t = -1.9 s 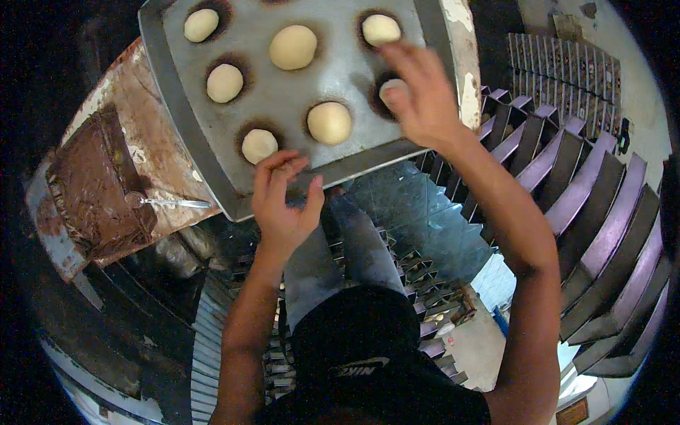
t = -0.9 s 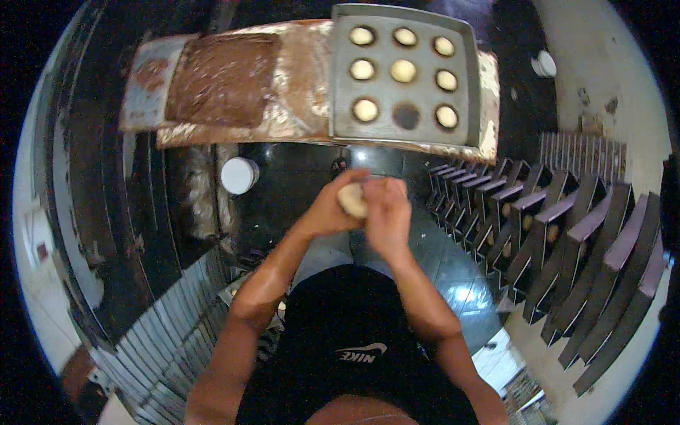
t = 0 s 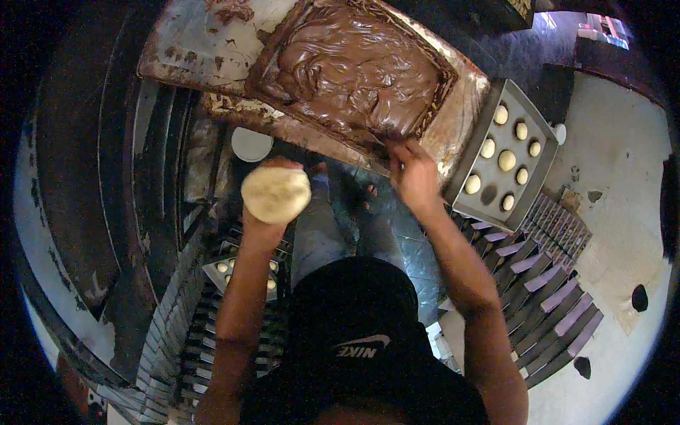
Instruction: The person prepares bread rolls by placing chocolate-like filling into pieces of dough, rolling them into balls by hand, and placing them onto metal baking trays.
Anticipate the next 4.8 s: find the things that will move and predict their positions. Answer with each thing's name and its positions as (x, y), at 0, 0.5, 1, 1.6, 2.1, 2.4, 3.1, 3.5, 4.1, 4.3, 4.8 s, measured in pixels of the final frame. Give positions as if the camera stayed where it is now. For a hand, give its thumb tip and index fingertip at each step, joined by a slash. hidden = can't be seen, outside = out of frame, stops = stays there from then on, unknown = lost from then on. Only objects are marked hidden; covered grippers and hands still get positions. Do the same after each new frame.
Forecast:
pale dough ball: (276, 193) (269, 167) (316, 173) (398, 224) (504, 313) (490, 335) (434, 387) (465, 389) (515, 348) (512, 335) hidden
metal spoon: (385, 147) (341, 140) (405, 178) (432, 151) stops
left hand: (307, 205)/(293, 169) (298, 172)/(271, 139) (354, 183)/(338, 141) (425, 235)/(435, 212) (501, 306)/(532, 295) (482, 333)/(513, 324) (440, 391)/(453, 391) (473, 410)/(482, 395) (509, 357)/(515, 354) (517, 342)/(536, 311) (475, 239)/(471, 222)
right hand: (399, 158)/(392, 145) (358, 149)/(355, 143) (409, 183)/(413, 181) (434, 210)/(433, 197) (507, 317)/(517, 317) (482, 347)/(491, 349) (426, 396)/(439, 397) (466, 396)/(482, 367) (524, 350)/(527, 345) (524, 336)/(524, 330) (481, 197)/(486, 183)

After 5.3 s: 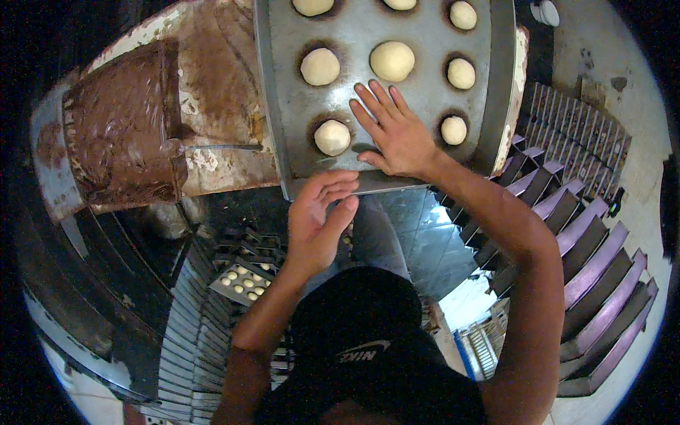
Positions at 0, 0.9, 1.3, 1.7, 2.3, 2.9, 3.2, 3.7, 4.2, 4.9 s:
pale dough ball: (392, 62) (363, 236) (308, 298) (169, 271) (125, 261) (105, 260) (106, 262) (162, 309) (350, 419) outside
metal spoon: (216, 147) (216, 147) (216, 147) (203, 132) (143, 168) (95, 268) (165, 185) (211, 146) stops
left hand: (350, 200)/(344, 171) (354, 222)/(348, 225) (324, 300)/(302, 278) (177, 274)/(149, 257) (136, 262)/(116, 247) (109, 267)/(89, 246) (111, 263)/(91, 247) (186, 312)/(148, 301) (360, 397)/(386, 418) outside
right hand: (365, 141)/(363, 101) (372, 234)/(373, 226) (305, 316)/(313, 302) (224, 150)/(220, 141) (155, 183)/(147, 178) (93, 263)/(89, 263) (170, 184)/(164, 184) (179, 327)/(171, 317) outside outside

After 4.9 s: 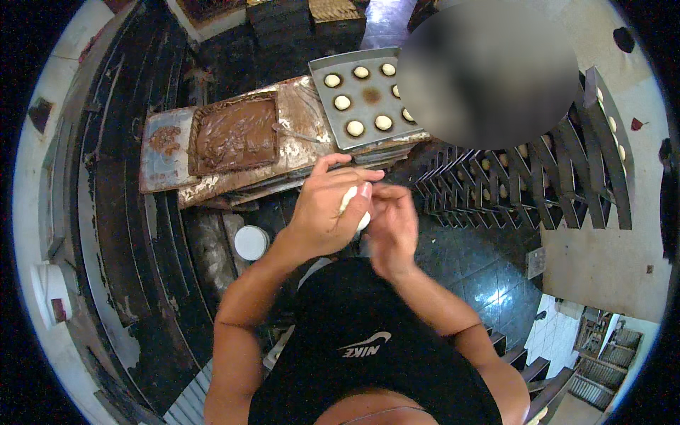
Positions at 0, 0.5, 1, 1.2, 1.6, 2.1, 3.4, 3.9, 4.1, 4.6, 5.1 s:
pale dough ball: (384, 122) (384, 122) (384, 122) (384, 122) (384, 122) (384, 122) (621, 110) (617, 111) (617, 109) (624, 120) hidden
pale dough ball: (356, 208) (484, 200) (523, 161) (503, 151) (402, 113) (371, 97) (633, 120) (627, 116) (628, 116) (637, 135) hidden
square metal baking tray: (371, 98) (371, 98) (371, 98) (371, 98) (371, 98) (371, 98) (618, 119) (617, 126) (616, 126) (628, 135) hidden
left hand: (373, 194)/(375, 197) (498, 217)/(492, 143) (521, 174)/(523, 151) (505, 159)/(494, 121) (382, 133)/(368, 127) (347, 141)/(336, 133) (572, 22)/(571, 30) (571, 49)/(571, 64) (571, 49)/(572, 62) (510, 73)/(507, 76) (381, 177)/(398, 180)
right hand: (384, 208)/(381, 191) (507, 189)/(493, 165) (528, 153)/(518, 145) (513, 144)/(501, 137) (395, 109)/(392, 110) (395, 83)/(399, 77) (641, 191)/(645, 186) (639, 210)/(635, 193) (638, 205)/(631, 190) (638, 181)/(634, 178) (395, 211)/(389, 181)

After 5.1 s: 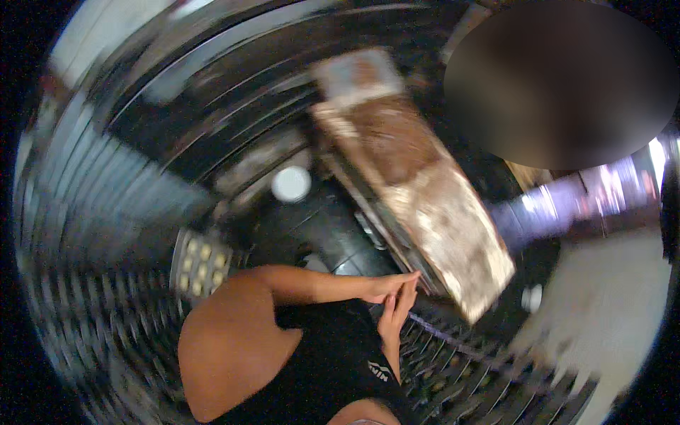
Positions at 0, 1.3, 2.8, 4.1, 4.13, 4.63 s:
stack of metal baking trays with dough balls: (202, 266) (202, 266) (218, 250) (484, 197) (485, 201) (484, 237)
pale dough ball: hidden (225, 296) hidden hidden hidden (463, 187)
pale dough ball: hidden (229, 280) hidden hidden hidden (460, 229)
left hand: (414, 276)/(416, 291) (249, 300)/(252, 301) (232, 291)/(236, 288) (444, 174)/(441, 172) (451, 175)/(448, 173) (452, 205)/(449, 205)
right hand: (394, 300)/(415, 284) (238, 220)/(242, 220) (254, 204)/(257, 205) (506, 267)/(502, 265) (508, 273)/(504, 271) (496, 310)/(494, 307)

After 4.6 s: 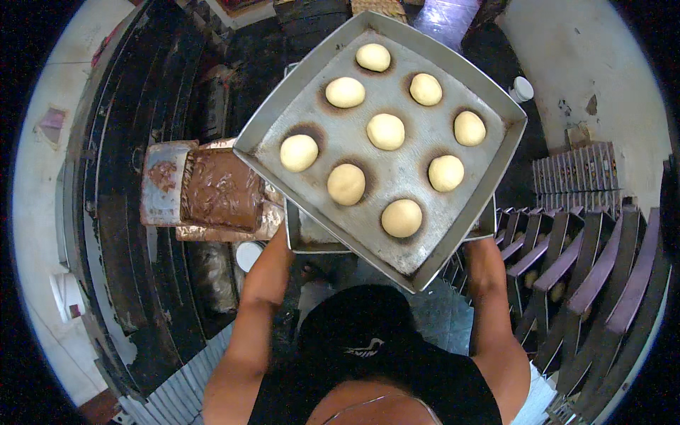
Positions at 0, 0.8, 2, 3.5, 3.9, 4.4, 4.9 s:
metal spoon: hidden (253, 215) (283, 204) (294, 200) (281, 199) stops
pale dough ball: (299, 152) (301, 150) (208, 262) (187, 232) (217, 238) (211, 317) (201, 365)
left hand: (319, 168)/(320, 167) (252, 208)/(257, 208) (222, 259)/(208, 248) (197, 236)/(188, 221) (229, 241)/(219, 224) (245, 309)/(228, 289) (213, 367)/(213, 358)
right hand: (488, 182)/(483, 180) (319, 140)/(342, 118) (287, 211)/(286, 204) (293, 199)/(291, 197) (238, 231)/(240, 227) (218, 317)/(218, 312) (209, 369)/(213, 368)

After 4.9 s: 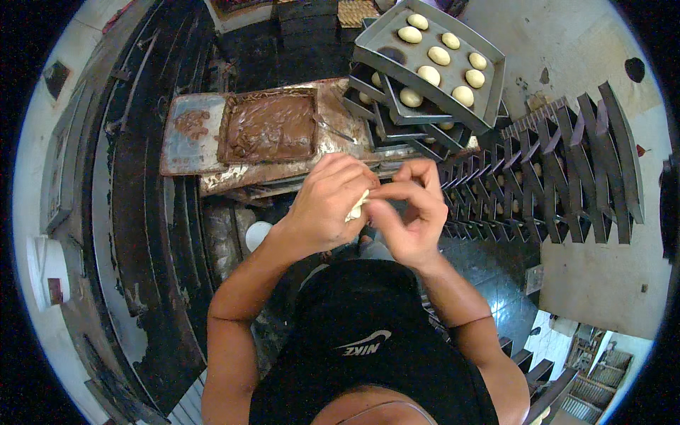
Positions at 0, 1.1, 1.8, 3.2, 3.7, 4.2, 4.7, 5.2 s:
metal spoon: (334, 129) (334, 129) (334, 129) (334, 129) (295, 149) (247, 152) (256, 138) (313, 109)
pale dough ball: (357, 205) (531, 162) hidden (382, 51) stops
pale dough ball: (428, 75) (428, 75) (428, 75) (344, 191) (264, 207) (248, 198) (247, 163) (295, 167)
left hand: (378, 198)/(372, 191) (529, 178)/(534, 137) (387, 63)/(382, 48) (364, 182)/(344, 166) (269, 194)/(254, 181) (251, 184)/(234, 176) (247, 146)/(233, 135) (304, 144)/(293, 126)
right hand: (376, 200)/(386, 190) (536, 155)/(524, 142) (390, 48)/(388, 43) (353, 151)/(357, 143) (317, 150)/(311, 147) (266, 152)/(265, 152) (277, 135)/(273, 134) (307, 140)/(305, 139)

